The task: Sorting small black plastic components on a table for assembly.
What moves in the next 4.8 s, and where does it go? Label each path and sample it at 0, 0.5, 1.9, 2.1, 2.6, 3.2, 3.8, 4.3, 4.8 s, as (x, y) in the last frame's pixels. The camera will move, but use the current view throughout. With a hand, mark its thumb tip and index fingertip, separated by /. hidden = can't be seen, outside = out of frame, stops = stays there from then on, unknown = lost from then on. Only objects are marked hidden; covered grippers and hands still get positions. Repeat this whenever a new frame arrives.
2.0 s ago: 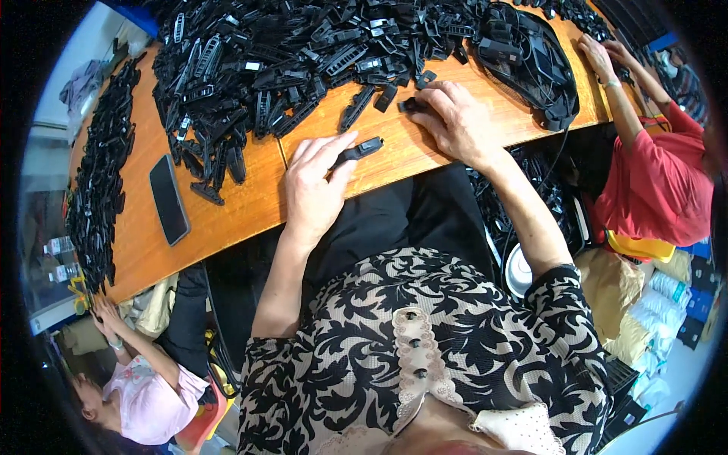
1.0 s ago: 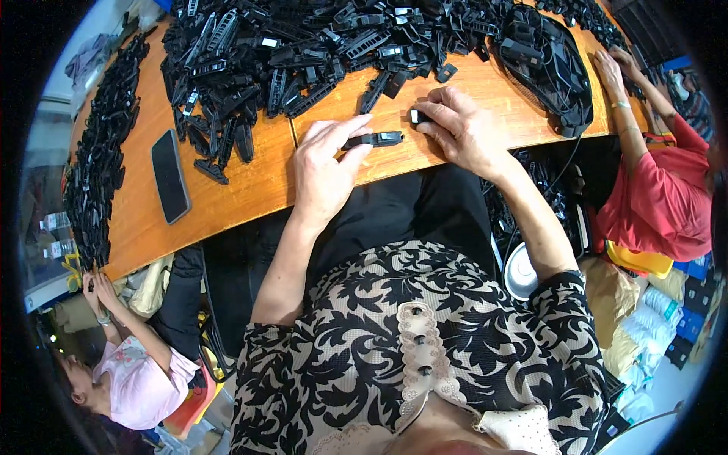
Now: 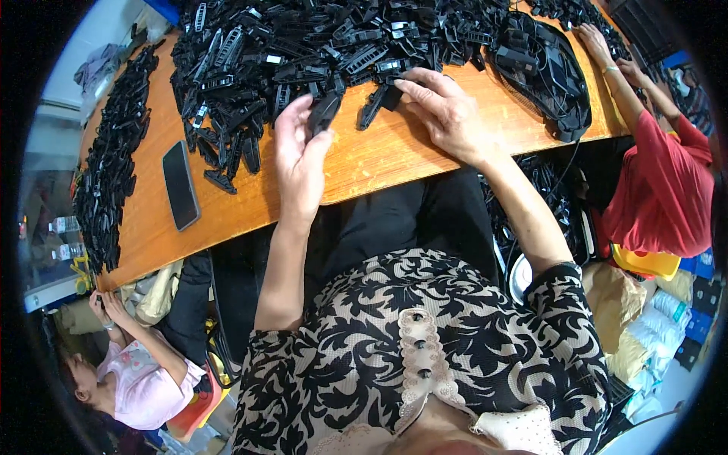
long black plastic clip body: (324, 113) (364, 122) (349, 175) (346, 173) (271, 233) hidden hidden hidden hidden
long black plastic clip body: (372, 106) hidden (362, 154) (358, 157) (281, 213) hidden hidden hidden hidden
small black plastic cap: (391, 98) hidden (377, 145) (372, 153) hidden hidden hidden hidden hidden
small black plastic cap: (442, 84) (442, 84) (442, 84) (442, 84) (424, 97) (401, 114) (436, 120) (398, 148) hidden
small black plastic cap: hidden hidden (397, 87) (397, 87) (401, 86) (383, 105) stops
left hand: (328, 131)/(311, 96) (371, 130)/(357, 118) (334, 179)/(348, 142) (331, 179)/(349, 141) (268, 231)/(260, 206) (323, 146)/(315, 113) (358, 160)/(359, 146) (354, 165)/(357, 136) (347, 161)/(350, 135)
right hand: (410, 105)/(399, 84) (396, 127)/(389, 107) (388, 152)/(377, 137) (381, 161)/(372, 147) (421, 100)/(411, 80) (401, 125)/(399, 107) (446, 139)/(437, 104) (409, 157)/(404, 138) (382, 149)/(378, 128)

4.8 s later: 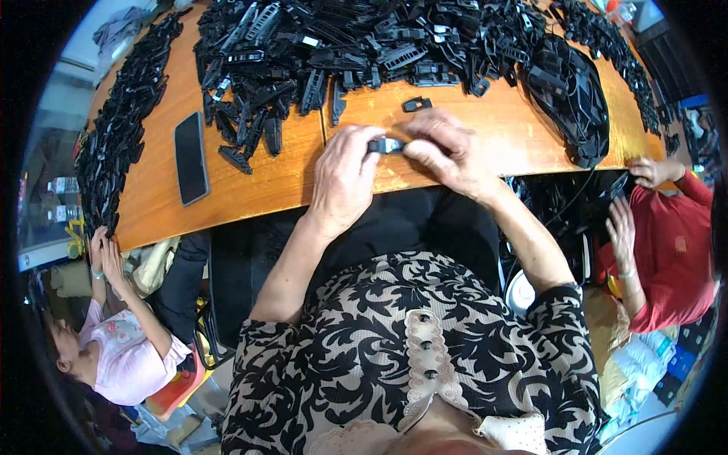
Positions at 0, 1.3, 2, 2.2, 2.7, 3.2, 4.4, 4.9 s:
long black plastic clip body: (380, 146) (348, 156) (343, 155) (349, 158) (265, 240) hidden hidden hidden
small black plastic cap: (416, 105) (399, 131) (393, 152) (375, 155) hidden hidden hidden hidden
long black plastic clip body: (336, 102) (378, 152) (373, 153) hidden hidden hidden hidden hidden
long black plastic clip body: hidden hidden hidden hidden hidden (427, 99) (395, 143) (397, 149)
small black plastic cap: hidden hidden hidden hidden hidden hidden (469, 129) (423, 149)
left hand: (370, 156)/(378, 130) (349, 160)/(358, 140) (354, 163)/(358, 140) (359, 164)/(364, 141) (271, 242)/(270, 214) (413, 111)/(427, 89) (381, 149)/(389, 127) (386, 155)/(393, 131)
right hand: (408, 148)/(407, 127) (404, 143)/(402, 124) (405, 164)/(399, 145) (387, 168)/(386, 151) (447, 98)/(448, 80) (472, 98)/(471, 76) (485, 120)/(488, 108) (433, 161)/(431, 143)

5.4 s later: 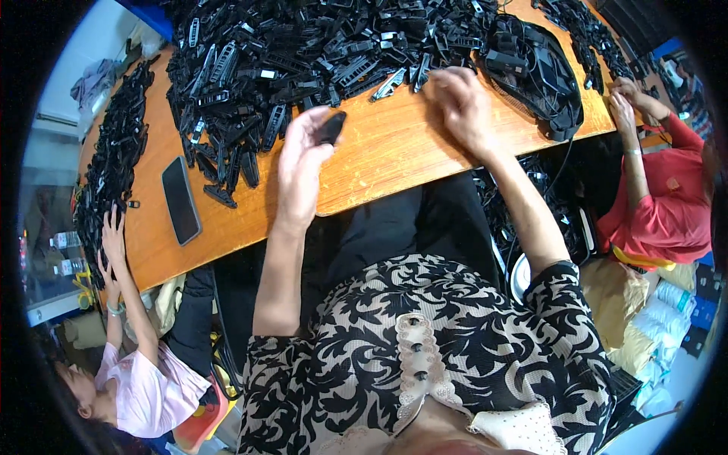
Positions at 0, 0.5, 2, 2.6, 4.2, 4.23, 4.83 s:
long black plastic clip body: (330, 129) (373, 108) (339, 170) (274, 269) hidden hidden hidden
small black plastic cap: hidden (435, 98) (385, 161) hidden hidden hidden hidden
small black plastic cap: hidden hidden hidden hidden (399, 151) (398, 152) (379, 158)
left hand: (328, 149)/(325, 109) (371, 109)/(366, 101) (355, 169)/(355, 148) (278, 265)/(268, 244) (368, 169)/(371, 138) stops
right hand: (432, 96)/(426, 75) (438, 105)/(440, 91) (394, 171)/(392, 156) (448, 85)/(454, 73) (410, 152)/(406, 136) (408, 159)/(404, 143) (387, 164)/(389, 150)

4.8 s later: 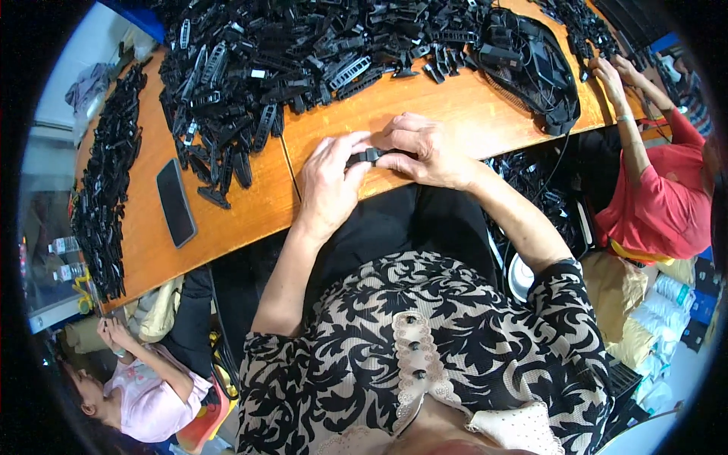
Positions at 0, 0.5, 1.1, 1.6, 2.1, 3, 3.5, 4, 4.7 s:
long black plastic clip body: (364, 156) (367, 100) (381, 106) (365, 136) (365, 141) (345, 143) (302, 176) stops
long black plastic clip body: hidden hidden hidden (386, 143) (373, 150) (347, 162) (274, 199) stops
small black plastic cap: hidden (414, 88) (419, 112) (408, 138) hidden hidden hidden hidden hidden
long black plastic clip body: hidden hidden hidden hidden hidden (363, 101) (363, 101) (351, 94) (380, 144)
small black plastic cap: hidden hidden hidden hidden hidden (432, 104) (437, 106) (435, 108) (404, 135)
left hand: (361, 165)/(366, 136) (354, 105)/(362, 85) (361, 116)/(373, 87) (367, 147)/(366, 123) (356, 147)/(362, 122) (314, 165)/(325, 134) (254, 190)/(256, 156) (395, 120)/(380, 99) (371, 155)/(371, 126)
right hand: (384, 160)/(385, 146) (427, 95)/(423, 79) (416, 120)/(420, 103) (412, 147)/(411, 130) (389, 145)/(390, 134) (435, 106)/(440, 104) (430, 113)/(439, 99) (429, 116)/(436, 102) (412, 143)/(404, 124)

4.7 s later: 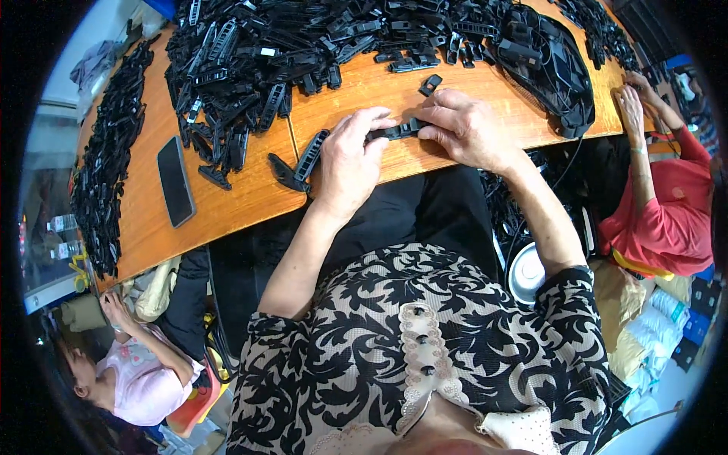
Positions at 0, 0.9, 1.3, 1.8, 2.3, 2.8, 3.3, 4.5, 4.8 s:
long black plastic clip body: (391, 132) (362, 117) (362, 117) hidden hidden hidden hidden hidden hidden
small black plastic cap: (430, 84) (417, 102) (412, 110) (405, 114) (399, 119) (399, 126) hidden hidden hidden
long black plastic clip body: hidden hidden hidden (372, 101) (357, 120) (369, 134) (363, 137) hidden hidden
small black plastic cap: hidden hidden hidden hidden hidden hidden hidden (381, 81) (369, 109)
left hand: (382, 142)/(384, 112) (422, 78)/(425, 47) (400, 91)/(396, 72) (363, 109)/(364, 90) (349, 133)/(348, 108) (352, 143)/(353, 119) (356, 145)/(357, 125) (275, 131)/(254, 110) (297, 141)/(297, 135)
right hand: (424, 133)/(418, 113) (437, 105)/(430, 88) (416, 115)/(413, 101) (383, 156)/(376, 127) (402, 129)/(404, 117) (399, 139)/(401, 120) (377, 148)/(373, 129) (393, 87)/(392, 79) (369, 120)/(360, 101)

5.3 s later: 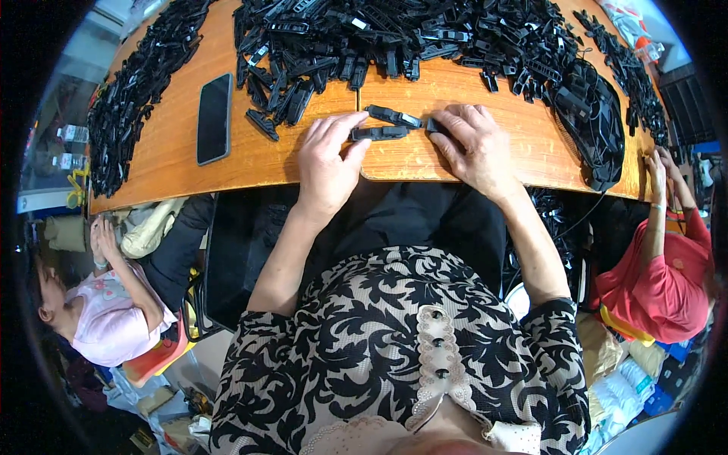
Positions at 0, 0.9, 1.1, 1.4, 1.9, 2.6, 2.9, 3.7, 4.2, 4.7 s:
long black plastic clip body: (394, 117) (434, 139) (430, 138) (430, 146) (431, 148) (379, 120) (378, 114) (386, 137) (393, 143) (375, 161)
long black plastic clip body: (379, 133) (397, 110) (401, 105) (401, 105) (401, 105) (401, 105) (407, 108) (417, 138) (423, 141) (401, 148)
small black plastic cap: (436, 125) (468, 121) (475, 132) (458, 150) (453, 150) hidden hidden hidden hidden hidden
small black plastic cap: hidden hidden hidden hidden hidden hidden (466, 89) (439, 142) (439, 146) hidden
left hand: (363, 142)/(362, 115) (426, 145)/(433, 131) (420, 145)/(429, 120) (416, 151)/(432, 124) (417, 152)/(431, 123) (381, 138)/(377, 102) (380, 116)/(385, 96) (396, 145)/(405, 121) (400, 149)/(410, 125) (371, 165)/(384, 136)
right hand: (438, 137)/(439, 116) (472, 126)/(474, 112) (473, 143)/(475, 127) (463, 160)/(462, 138) (460, 163)/(459, 141) (478, 104)/(484, 92) (469, 96)/(473, 83) (439, 154)/(440, 134) (441, 160)/(443, 138) (450, 114)/(451, 97)

